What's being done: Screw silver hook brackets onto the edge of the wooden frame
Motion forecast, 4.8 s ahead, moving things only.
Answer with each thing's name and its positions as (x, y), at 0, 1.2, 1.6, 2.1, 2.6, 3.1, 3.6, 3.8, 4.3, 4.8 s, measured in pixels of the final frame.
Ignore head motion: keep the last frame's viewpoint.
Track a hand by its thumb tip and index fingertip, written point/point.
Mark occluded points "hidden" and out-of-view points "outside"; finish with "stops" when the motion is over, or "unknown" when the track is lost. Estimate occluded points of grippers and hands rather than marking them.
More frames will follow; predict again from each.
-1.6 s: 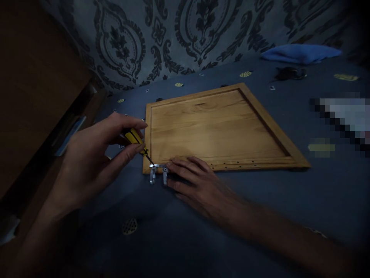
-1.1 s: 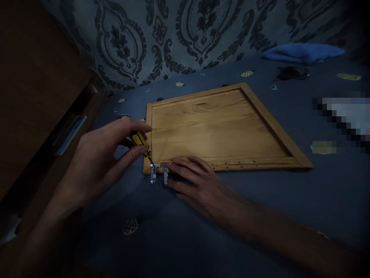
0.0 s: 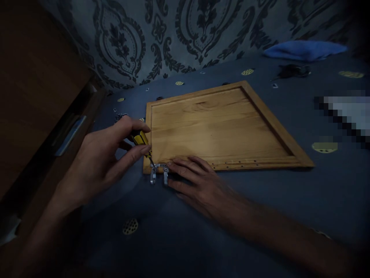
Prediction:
yellow and black screwdriver: (143, 141) (144, 146) (141, 143) (141, 144) (141, 144) (138, 142) (136, 144) (133, 143) (134, 144) (136, 143)
left hand: (146, 144)/(150, 132) (142, 146)/(156, 132) (148, 146)/(143, 139) (157, 152)/(138, 143) (159, 144)/(134, 145) (151, 136)/(131, 141) (143, 150)/(153, 133) (137, 146)/(143, 139) (144, 146)/(144, 145) (143, 145)/(143, 135)

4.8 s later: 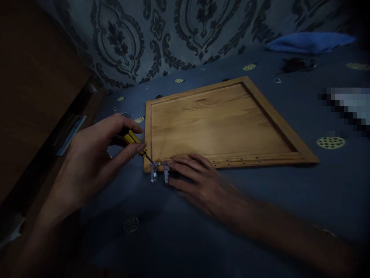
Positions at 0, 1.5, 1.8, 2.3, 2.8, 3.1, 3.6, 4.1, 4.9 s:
yellow and black screwdriver: (135, 141) (134, 144) (133, 146) (136, 143) (128, 139) (128, 140) (137, 145) (136, 146) (144, 146)
left hand: (142, 143)/(141, 133) (133, 150)/(140, 123) (136, 152)/(143, 132) (142, 146)/(146, 132) (133, 138)/(136, 128) (132, 139)/(134, 129) (138, 147)/(145, 135) (141, 147)/(147, 140) (145, 147)/(150, 137)

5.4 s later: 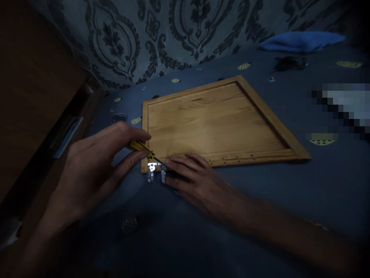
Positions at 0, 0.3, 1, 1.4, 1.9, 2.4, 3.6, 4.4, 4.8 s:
yellow and black screwdriver: (142, 149) (144, 147) (148, 147) (146, 144) (146, 145) (145, 146) (134, 140) (144, 147) (145, 149)
left hand: (146, 150)/(149, 138) (154, 148)/(157, 133) (156, 152)/(163, 133) (150, 149)/(158, 130) (153, 149)/(160, 132) (151, 148)/(161, 133) (142, 145)/(149, 123) (149, 152)/(156, 135) (142, 152)/(159, 134)

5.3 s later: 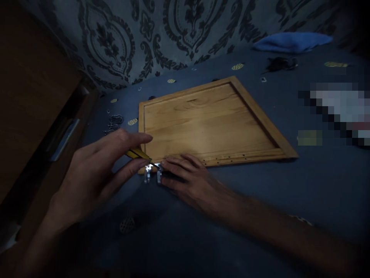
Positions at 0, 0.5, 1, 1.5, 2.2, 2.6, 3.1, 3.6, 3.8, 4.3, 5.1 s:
yellow and black screwdriver: (139, 154) (136, 150) (139, 153) (141, 156) (139, 153) (132, 149) (137, 150) (139, 150) (139, 151) (140, 157) (136, 157)
left hand: (146, 158)/(152, 140) (141, 154)/(147, 132) (148, 156)/(152, 139) (149, 159)/(154, 144) (148, 155)/(151, 141) (136, 150)/(142, 133) (142, 154)/(147, 138) (141, 152)/(150, 137) (140, 152)/(150, 138) (145, 118)/(157, 141) (143, 115)/(141, 118)

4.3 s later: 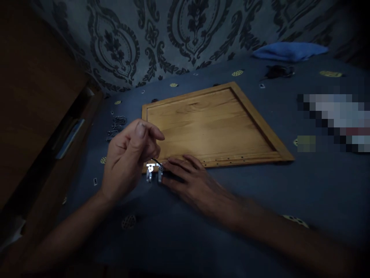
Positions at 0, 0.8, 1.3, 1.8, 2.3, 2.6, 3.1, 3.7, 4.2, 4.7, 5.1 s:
left hand: (153, 119)/(162, 140) (151, 117)/(149, 119) (150, 119)/(149, 125) (154, 124)/(155, 124) (167, 121)/(168, 122) (170, 125)/(170, 123) (153, 122)/(152, 124) (155, 125)/(154, 126) (160, 157)/(163, 149) (154, 152)/(152, 149) (153, 151)/(152, 149)

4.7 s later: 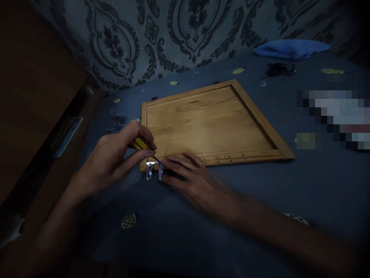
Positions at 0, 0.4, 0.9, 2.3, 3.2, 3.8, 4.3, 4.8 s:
yellow and black screwdriver: (143, 146) (143, 146) (141, 150) (143, 155) (144, 150) hidden hidden (140, 149)
left hand: (154, 149)/(152, 146) (153, 149)/(151, 146) (152, 153)/(150, 148) (149, 159)/(151, 154) (153, 158)/(151, 132) (156, 130)/(166, 142) (170, 132)/(177, 123) (155, 139)/(149, 136)

